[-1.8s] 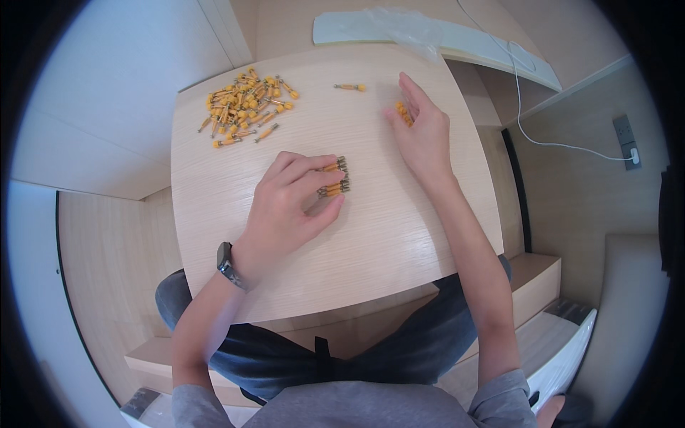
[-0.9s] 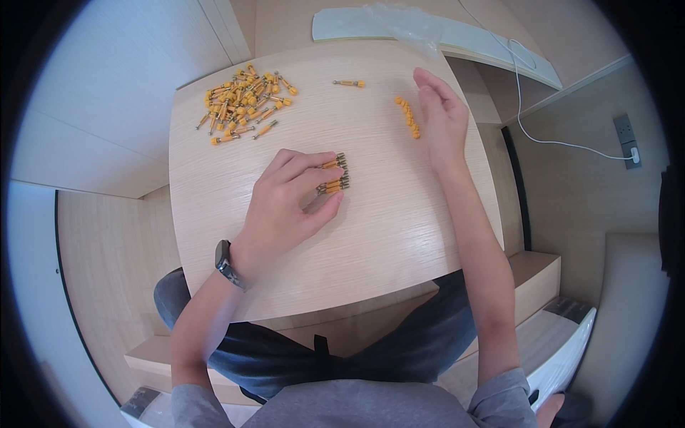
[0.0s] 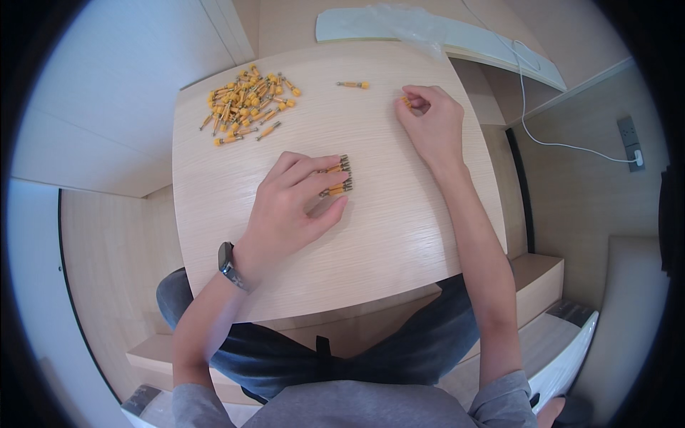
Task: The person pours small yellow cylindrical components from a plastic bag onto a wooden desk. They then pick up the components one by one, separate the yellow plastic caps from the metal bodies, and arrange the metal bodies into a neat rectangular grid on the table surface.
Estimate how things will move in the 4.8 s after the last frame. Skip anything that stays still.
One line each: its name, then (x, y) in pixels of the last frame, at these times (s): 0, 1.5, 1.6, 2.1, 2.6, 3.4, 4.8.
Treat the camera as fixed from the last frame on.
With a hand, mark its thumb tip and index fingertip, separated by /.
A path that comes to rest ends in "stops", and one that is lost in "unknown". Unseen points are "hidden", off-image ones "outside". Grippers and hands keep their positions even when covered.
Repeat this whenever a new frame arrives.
metal dowel with yellow sleeve: (269, 131) (269, 131) (269, 131) (272, 129) (344, 202) (338, 197) (338, 196)
metal dowel with yellow sleeve: (351, 85) (351, 85) (351, 85) (351, 85) (351, 85) (351, 85) (354, 219)
row of yellow plastic caps: (409, 106) (414, 117) stops
left hand: (334, 200)/(342, 177) (333, 197)/(340, 177) (317, 183)/(323, 163) (275, 139)/(270, 133) (339, 210)/(337, 204) (331, 204)/(330, 196) (346, 225)/(344, 212)
right hand: (402, 99)/(407, 90) (410, 122)/(409, 87) (407, 121)/(409, 86) (421, 118)/(413, 105) (431, 122)/(420, 115) (419, 129)/(406, 123) (359, 216)/(361, 208)

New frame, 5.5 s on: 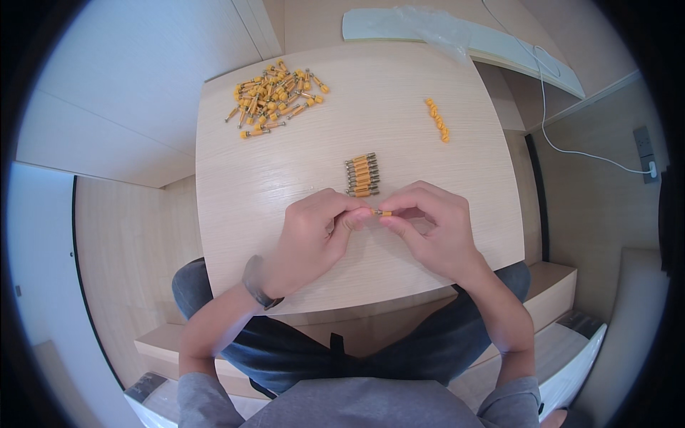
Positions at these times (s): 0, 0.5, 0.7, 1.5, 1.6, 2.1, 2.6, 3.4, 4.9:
metal dowel with yellow sleeve: (383, 213) (381, 210) (367, 217) (361, 212) (361, 213) (362, 200) (365, 194) (363, 187) (362, 185)
left hand: (364, 214)/(362, 208) (364, 209)/(359, 209) (361, 205)/(354, 221) (362, 220)/(359, 211) (361, 219)/(360, 209) (361, 207)/(360, 200) (365, 200)/(365, 190) (367, 195)/(365, 184) (257, 134)/(254, 127)
right hand: (382, 214)/(382, 204) (381, 220)/(378, 210) (387, 219)/(384, 216) (451, 153)/(458, 144) (449, 150)/(457, 143) (444, 148)/(453, 141) (446, 150)/(453, 140) (448, 150)/(453, 141) (352, 199)/(351, 136)

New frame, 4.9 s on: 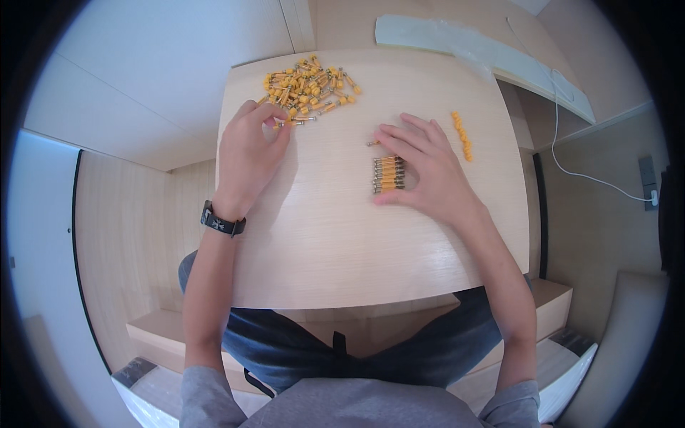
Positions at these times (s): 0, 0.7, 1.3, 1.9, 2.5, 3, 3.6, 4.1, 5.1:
metal dowel with yellow sleeve: (289, 124) (290, 124) (299, 130) (386, 209) (390, 213) (393, 227) (390, 226) (383, 215) (383, 219)
yellow plastic cap: (275, 125) hidden hidden (400, 215) (406, 222) hidden hidden (478, 166) hidden
left hand: (285, 126)/(282, 119) (283, 127)/(282, 121) (294, 132)/(295, 125) (390, 217)/(389, 203) (391, 220)/(393, 206) (390, 205)/(370, 240) (401, 209)/(382, 241) (388, 205)/(367, 232) (386, 223)/(380, 219)
right hand: (375, 200)/(379, 139) (375, 198)/(385, 135) (421, 173)/(430, 144) (396, 221)/(398, 205) (411, 223)/(414, 208) (407, 232)/(406, 227) (406, 234)/(411, 234) (473, 171)/(475, 159) (460, 145)/(471, 140)

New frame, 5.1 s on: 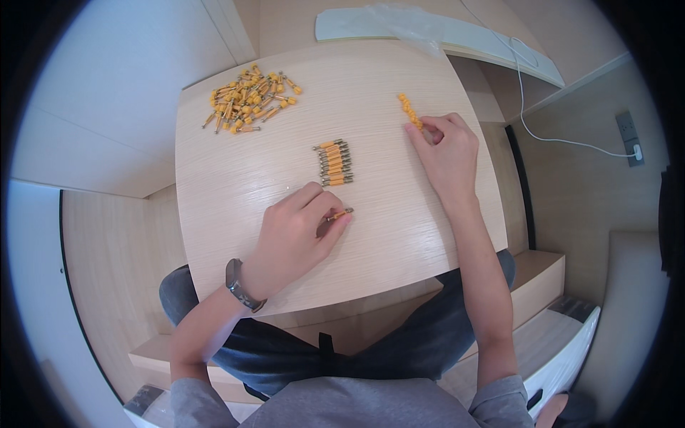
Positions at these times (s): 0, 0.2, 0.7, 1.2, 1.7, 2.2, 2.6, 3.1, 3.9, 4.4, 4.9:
metal dowel with yellow sleeve: (339, 215) (336, 206) (338, 190) stops
metal dowel with yellow sleeve: (247, 129) (247, 129) (247, 129) (247, 129) (247, 129) (247, 129) (247, 129) (248, 129) (250, 129) (334, 194) (335, 196)
left hand: (342, 219)/(335, 215) (338, 208)/(332, 204) (343, 197)/(337, 185) (343, 192)/(338, 180) (343, 188)/(334, 181) (343, 192)/(335, 189) (341, 191)/(334, 187) (269, 152)/(268, 142) (248, 134)/(248, 130) (328, 197)/(329, 183) (337, 195)/(331, 195)
right hand: (411, 128)/(424, 121) (411, 128)/(422, 120) (414, 128)/(424, 118) (414, 130)/(423, 122) (454, 100)/(434, 89) (400, 108)/(411, 88) (404, 106)/(409, 87) (461, 103)/(460, 88) (464, 115)/(459, 97) (351, 194)/(343, 188) (351, 197)/(350, 186)

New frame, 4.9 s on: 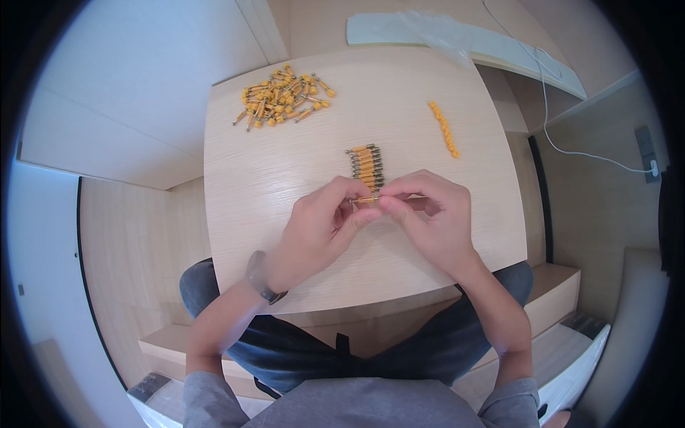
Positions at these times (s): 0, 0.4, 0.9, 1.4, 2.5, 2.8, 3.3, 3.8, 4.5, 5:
yellow plastic cap: hidden hidden (450, 149) (461, 160) stops
left hand: (368, 199)/(362, 198) (360, 192)/(349, 233) (357, 191)/(347, 227) (357, 190)/(348, 227) (374, 216)/(375, 206) (372, 215)/(373, 202) (362, 214)/(366, 203) (356, 205)/(359, 198) (334, 187)/(337, 180) (350, 201)/(347, 191)
right hand: (383, 202)/(382, 191) (388, 214)/(384, 210) (453, 155)/(452, 147) (461, 165)/(465, 153) (396, 210)/(395, 196) (384, 212)/(384, 203) (384, 208)/(385, 200) (383, 200)/(385, 193) stops

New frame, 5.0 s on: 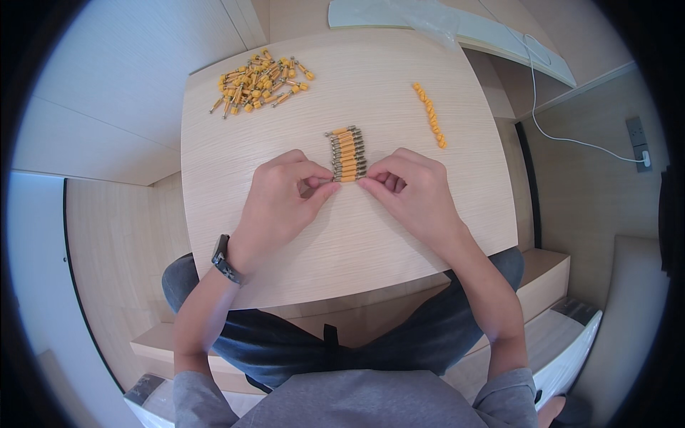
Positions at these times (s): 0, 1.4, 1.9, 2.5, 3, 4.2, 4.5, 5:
metal dowel with yellow cap: (258, 101) (258, 101) (258, 101) (258, 101) (258, 101) (257, 110) (266, 104) (367, 193)
left hand: (331, 187)/(328, 176) (316, 145)/(320, 134) (314, 152)/(316, 148) (316, 150)/(318, 147) (310, 144)/(334, 125) (267, 113)/(262, 105) (266, 107)/(262, 103) (360, 203)/(358, 183)
right hand: (365, 184)/(373, 177) (365, 182)/(372, 174) (357, 188)/(371, 180) (354, 183)/(371, 179) (355, 183)/(372, 178) (366, 176)/(380, 175) (372, 171)/(385, 172) (361, 198)/(361, 182)

